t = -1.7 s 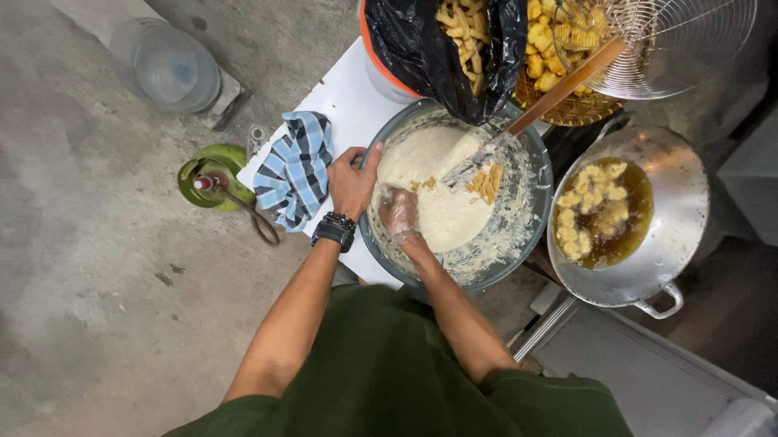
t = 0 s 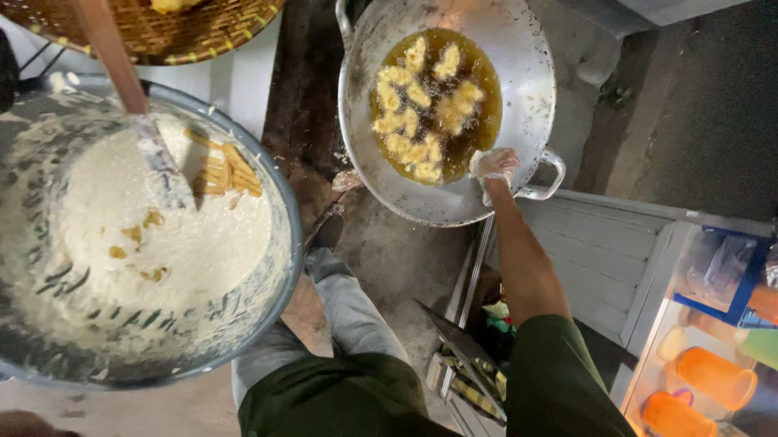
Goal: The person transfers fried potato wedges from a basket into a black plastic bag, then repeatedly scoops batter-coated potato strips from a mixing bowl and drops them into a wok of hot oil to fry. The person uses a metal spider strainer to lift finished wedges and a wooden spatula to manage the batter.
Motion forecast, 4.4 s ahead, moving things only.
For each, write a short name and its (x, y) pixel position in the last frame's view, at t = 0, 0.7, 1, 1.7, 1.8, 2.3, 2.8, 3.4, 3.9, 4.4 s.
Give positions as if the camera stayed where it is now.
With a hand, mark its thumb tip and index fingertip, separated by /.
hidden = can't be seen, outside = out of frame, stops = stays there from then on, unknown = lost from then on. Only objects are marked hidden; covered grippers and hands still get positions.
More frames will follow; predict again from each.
wooden-handled spatula: (119, 70) (119, 70) (119, 70) (119, 70) (119, 70) (119, 70) outside outside stops
clump of battered potato strips: (479, 165) (466, 149) (466, 149) hidden hidden hidden hidden hidden hidden hidden
clump of battered potato strips: hidden hidden hidden hidden hidden hidden hidden (146, 148) (126, 130) (4, 163)
right hand: (483, 158)/(502, 152) (510, 155)/(515, 159) (496, 165)/(494, 168) (395, 175)/(391, 168) (336, 188)/(326, 181) (158, 167)/(164, 159) (65, 128)/(67, 112) (132, 115)/(141, 120) (122, 132)/(133, 126) outside/(3, 174)

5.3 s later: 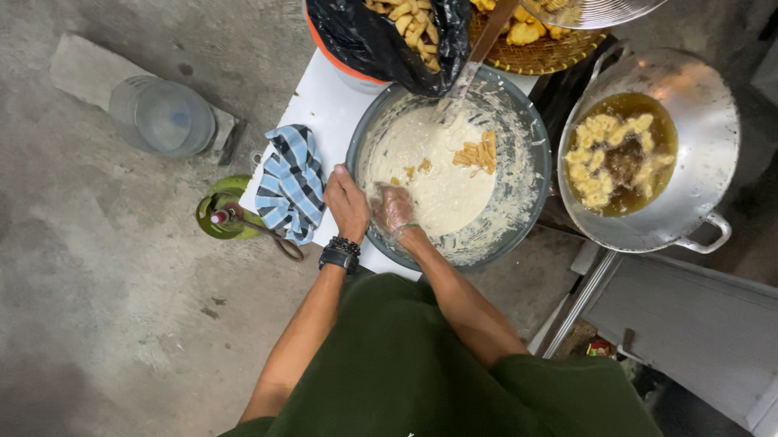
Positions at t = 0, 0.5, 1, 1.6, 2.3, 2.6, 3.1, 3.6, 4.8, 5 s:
clump of battered potato strips: (379, 199) (477, 207) (650, 227) (640, 220) hidden hidden hidden hidden hidden hidden
clump of battered potato strips: hidden hidden hidden hidden (488, 171) (481, 166) (399, 166) (397, 210) (644, 230) (654, 230)
left hand: (339, 166)/(350, 184) (348, 182)/(349, 185) (385, 188)/(383, 213) (388, 186)/(387, 212) (365, 190)/(369, 202) (360, 187)/(367, 200) (352, 184)/(365, 203) (357, 180)/(366, 202) (387, 184)/(386, 208) (387, 186)/(387, 211)
right hand: (376, 201)/(380, 187) (500, 208)/(486, 197) (647, 226)/(651, 227) (666, 215)/(665, 220) (496, 172)/(491, 163) (475, 164)/(476, 169) (398, 169)/(397, 169) (393, 211)/(394, 197) (645, 230)/(656, 225) (650, 241)/(658, 231)

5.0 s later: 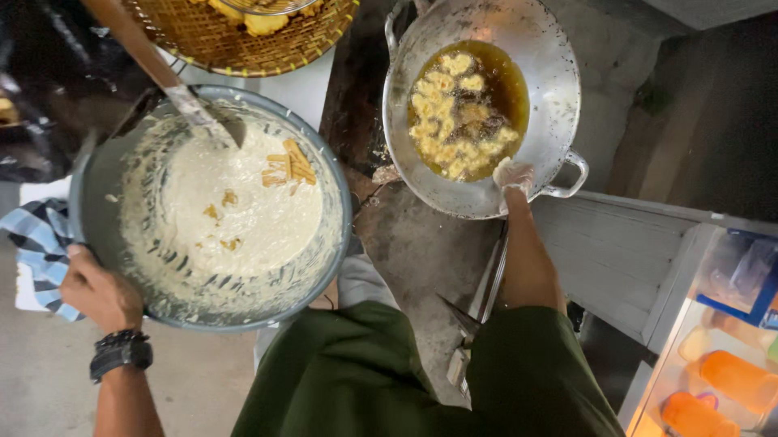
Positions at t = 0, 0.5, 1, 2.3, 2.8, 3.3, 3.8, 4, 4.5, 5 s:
clump of battered potato strips: hidden hidden hidden (229, 249) (217, 257) (198, 266) (305, 228) (447, 182) (490, 171) (495, 165)
left hand: (71, 247)/(97, 275) (82, 255)/(108, 285) (74, 246)/(102, 262) outside/(25, 275) outside/(26, 276) outside/(29, 273) (66, 249)/(86, 251) (75, 245)/(105, 269) (94, 241)/(116, 276) (99, 240)/(125, 271)
right hand: (502, 186)/(508, 172) (503, 175)/(515, 163) (543, 142)/(529, 128) (228, 258)/(224, 256) (214, 265)/(213, 262) (194, 275)/(194, 266) (328, 232)/(319, 216) (451, 186)/(450, 176) (489, 168)/(498, 166) (514, 159)/(518, 164)

